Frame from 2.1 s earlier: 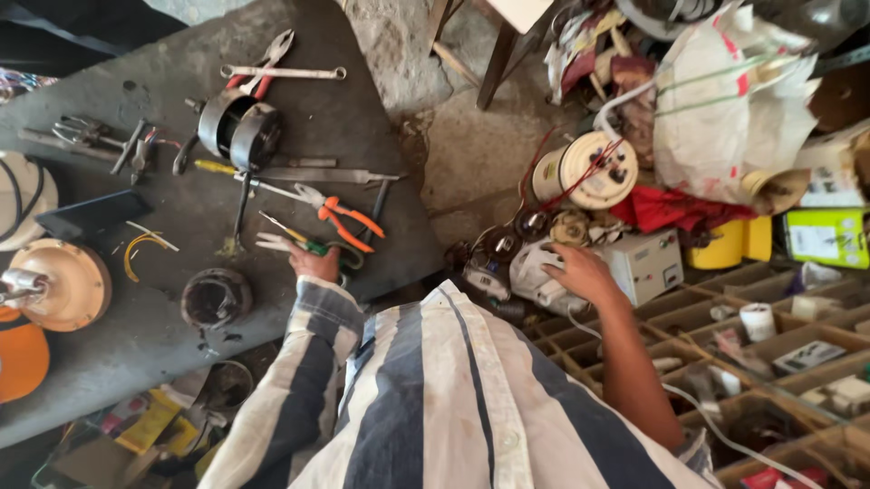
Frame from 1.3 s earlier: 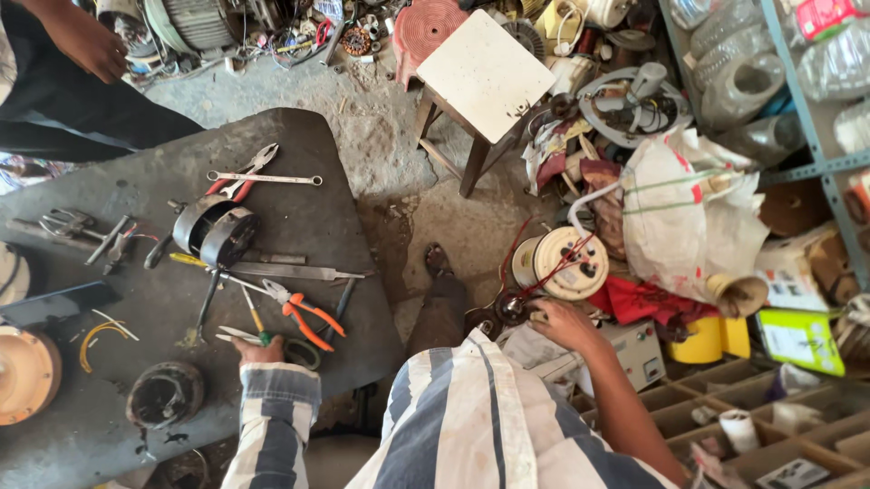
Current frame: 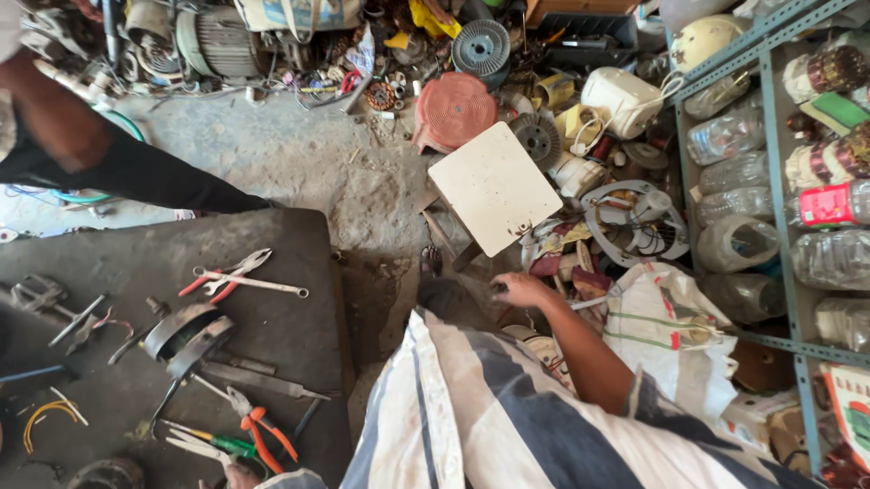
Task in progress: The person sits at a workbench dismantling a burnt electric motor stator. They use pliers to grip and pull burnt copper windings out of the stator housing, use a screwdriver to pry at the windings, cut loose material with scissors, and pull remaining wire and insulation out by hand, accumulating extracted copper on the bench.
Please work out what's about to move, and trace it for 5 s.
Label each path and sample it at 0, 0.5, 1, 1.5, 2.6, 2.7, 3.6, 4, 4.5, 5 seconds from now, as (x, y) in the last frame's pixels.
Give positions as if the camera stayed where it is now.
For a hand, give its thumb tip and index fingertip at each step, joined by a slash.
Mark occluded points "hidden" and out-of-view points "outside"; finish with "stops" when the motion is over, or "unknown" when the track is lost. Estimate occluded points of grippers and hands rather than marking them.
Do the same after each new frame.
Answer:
green-handled scissors: (222, 458) (214, 431) (216, 444) (214, 462) (230, 454) (222, 433) (271, 271) (395, 209) (412, 222) (413, 250)
left hand: (249, 414)/(207, 421) (238, 375)/(208, 382) (227, 428)/(211, 438) (224, 484)/outside (224, 442)/(229, 441) (223, 424)/(231, 417) (274, 265)/(261, 262) (285, 328)/(268, 327) (318, 395)/(307, 402) (398, 435)/(382, 446)
right hand: (481, 300)/(480, 278) (495, 227)/(498, 222) (452, 195)/(448, 192) (413, 207)/(408, 203) (393, 226)/(387, 215) (364, 233)/(352, 221) (316, 287)/(276, 257) (398, 240)/(387, 208) (404, 249)/(399, 226) (425, 274)/(414, 249)

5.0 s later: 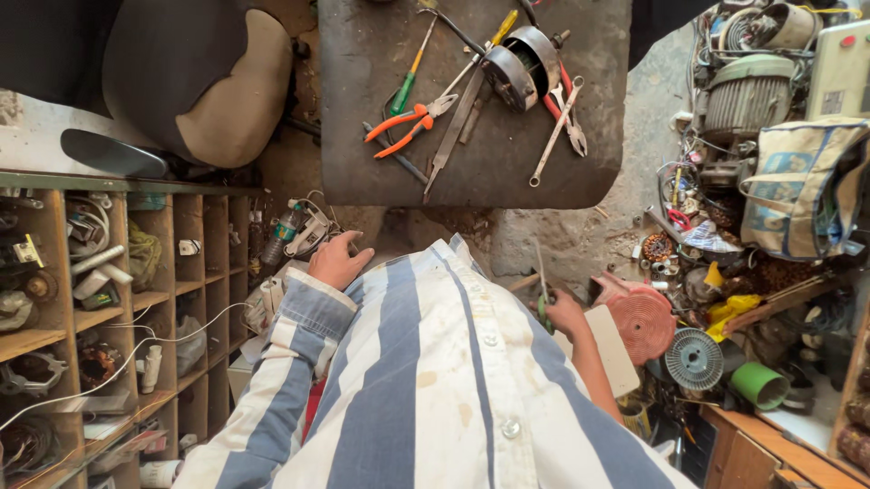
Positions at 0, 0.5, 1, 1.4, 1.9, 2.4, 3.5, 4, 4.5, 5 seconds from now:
green-handled scissors: (544, 289) (512, 280) (447, 283) (434, 271) (387, 227) (371, 88) (364, 48) (366, 51) (374, 21) (360, 35)
burnt ring-shaped motor stator: outside outside outside outside outside (401, 5) outside outside outside outside
left hand: (373, 252)/(359, 232) (332, 213)/(323, 191) (325, 49)/(324, 21) outside outside outside outside outside outside outside
right hand: (521, 299)/(540, 287) (494, 298)/(512, 281) (427, 300)/(452, 284) (422, 302)/(442, 281) (367, 238)/(391, 227) (357, 90)/(371, 105) (364, 44)/(354, 69) (373, 51)/(354, 67) (401, 13)/(358, 31) (336, 27)/(342, 34)

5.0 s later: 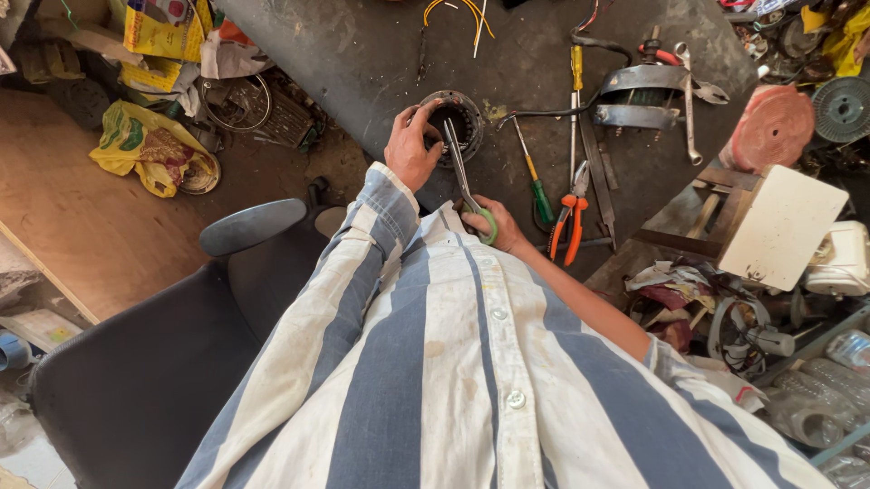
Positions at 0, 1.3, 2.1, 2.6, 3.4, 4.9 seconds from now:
green-handled scissors: (468, 194) (488, 191) (470, 199) (470, 192) (474, 193) (521, 191)
left hand: (444, 139)/(443, 85) (447, 127)/(421, 50) (450, 136)/(429, 64) (449, 138)/(424, 61) (450, 141)/(430, 66) (444, 136)/(428, 80)
right hand: (453, 210)/(446, 202) (491, 179)/(481, 213) (451, 229)/(474, 200) (461, 218)/(472, 194) (466, 213)/(472, 196) (505, 216)/(537, 168)

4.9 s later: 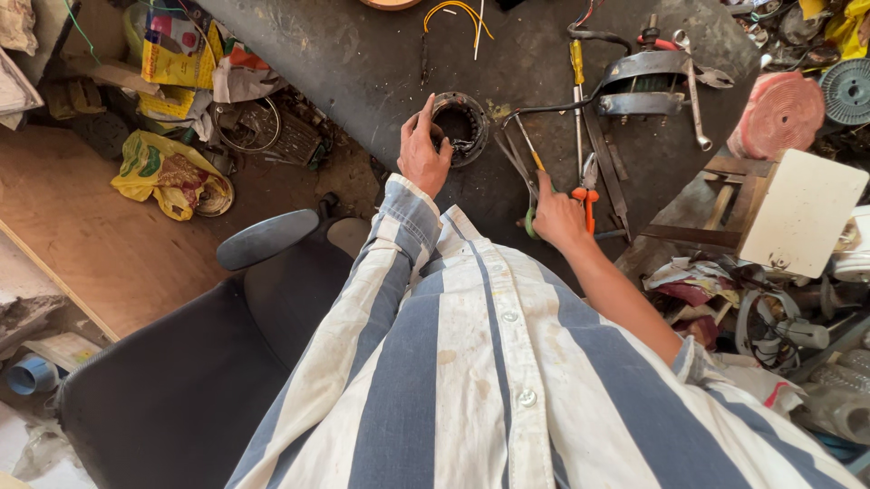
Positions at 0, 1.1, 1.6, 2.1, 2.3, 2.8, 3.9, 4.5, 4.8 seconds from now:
green-handled scissors: (529, 186) (518, 202) (518, 202) (525, 181) (526, 181) (527, 167) (501, 191) (502, 175) (486, 178)
left hand: (449, 137)/(431, 82) (450, 137)/(441, 82) (457, 139)/(438, 75) (452, 129)/(433, 67) (455, 132)/(441, 66) (459, 132)/(458, 63) (455, 133)/(439, 75) stops
right hand: (515, 214)/(543, 164) (468, 141)/(469, 134) (480, 142)/(479, 130) (514, 211)/(512, 180) (502, 215)/(515, 178) (531, 206)/(527, 155) (521, 192)/(495, 203) (519, 149)/(498, 194) (490, 165)/(476, 194)

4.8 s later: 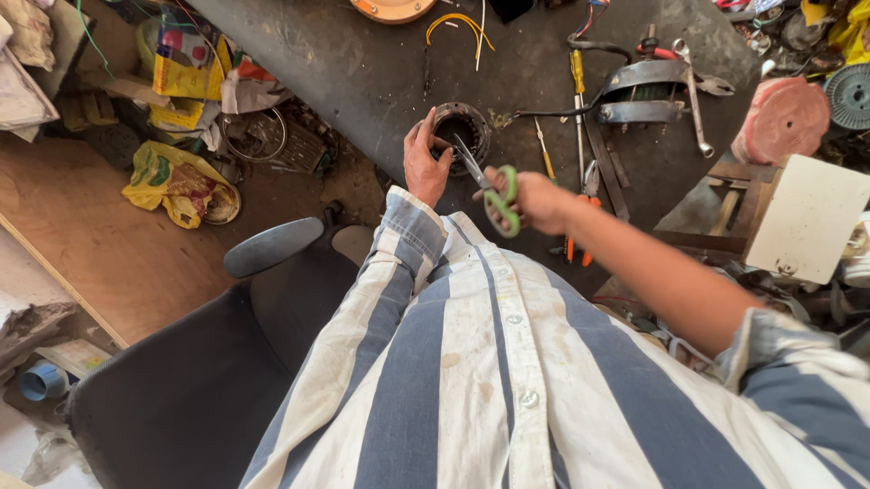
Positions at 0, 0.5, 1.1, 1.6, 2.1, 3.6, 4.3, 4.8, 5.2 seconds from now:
green-handled scissors: (487, 186) (482, 206) (484, 204) (537, 194) (515, 169) (517, 173) (521, 187) (506, 184) (499, 175)
right hand: (491, 173)/(478, 201) (467, 232)/(475, 212) (478, 224)/(473, 204) (513, 219)/(545, 187) (513, 199)/(516, 169) (503, 216)/(508, 178) (537, 200)/(516, 199) (516, 168)/(502, 201) (506, 156)/(499, 195)

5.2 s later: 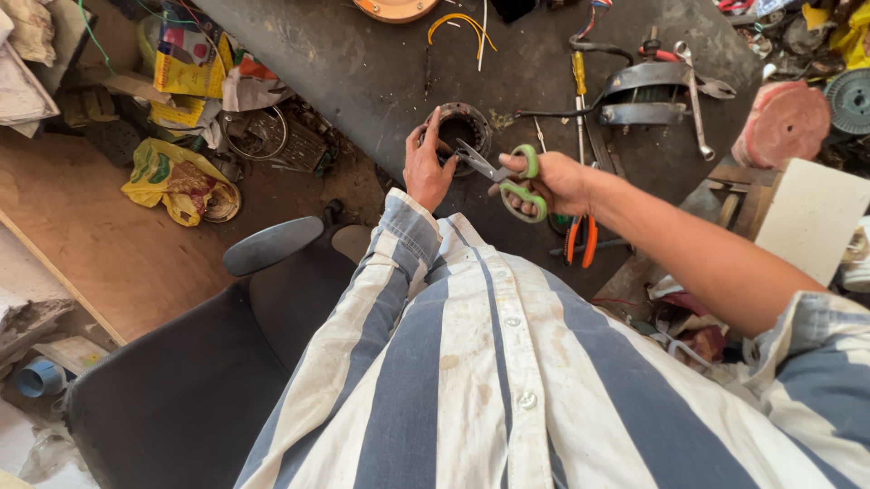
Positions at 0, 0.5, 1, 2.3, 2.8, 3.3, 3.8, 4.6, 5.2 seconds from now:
green-handled scissors: (499, 175) (481, 199) (481, 190) (482, 198) (511, 190) (533, 176) (520, 180) (520, 180) (529, 171)
right hand: (506, 156)/(499, 195) (475, 221)/(473, 222) (482, 201)/(468, 203) (473, 220)/(469, 196) (486, 221)/(506, 186) (518, 209)/(539, 163) (459, 155)/(455, 135) (506, 162)/(507, 142) (518, 203)/(532, 155)

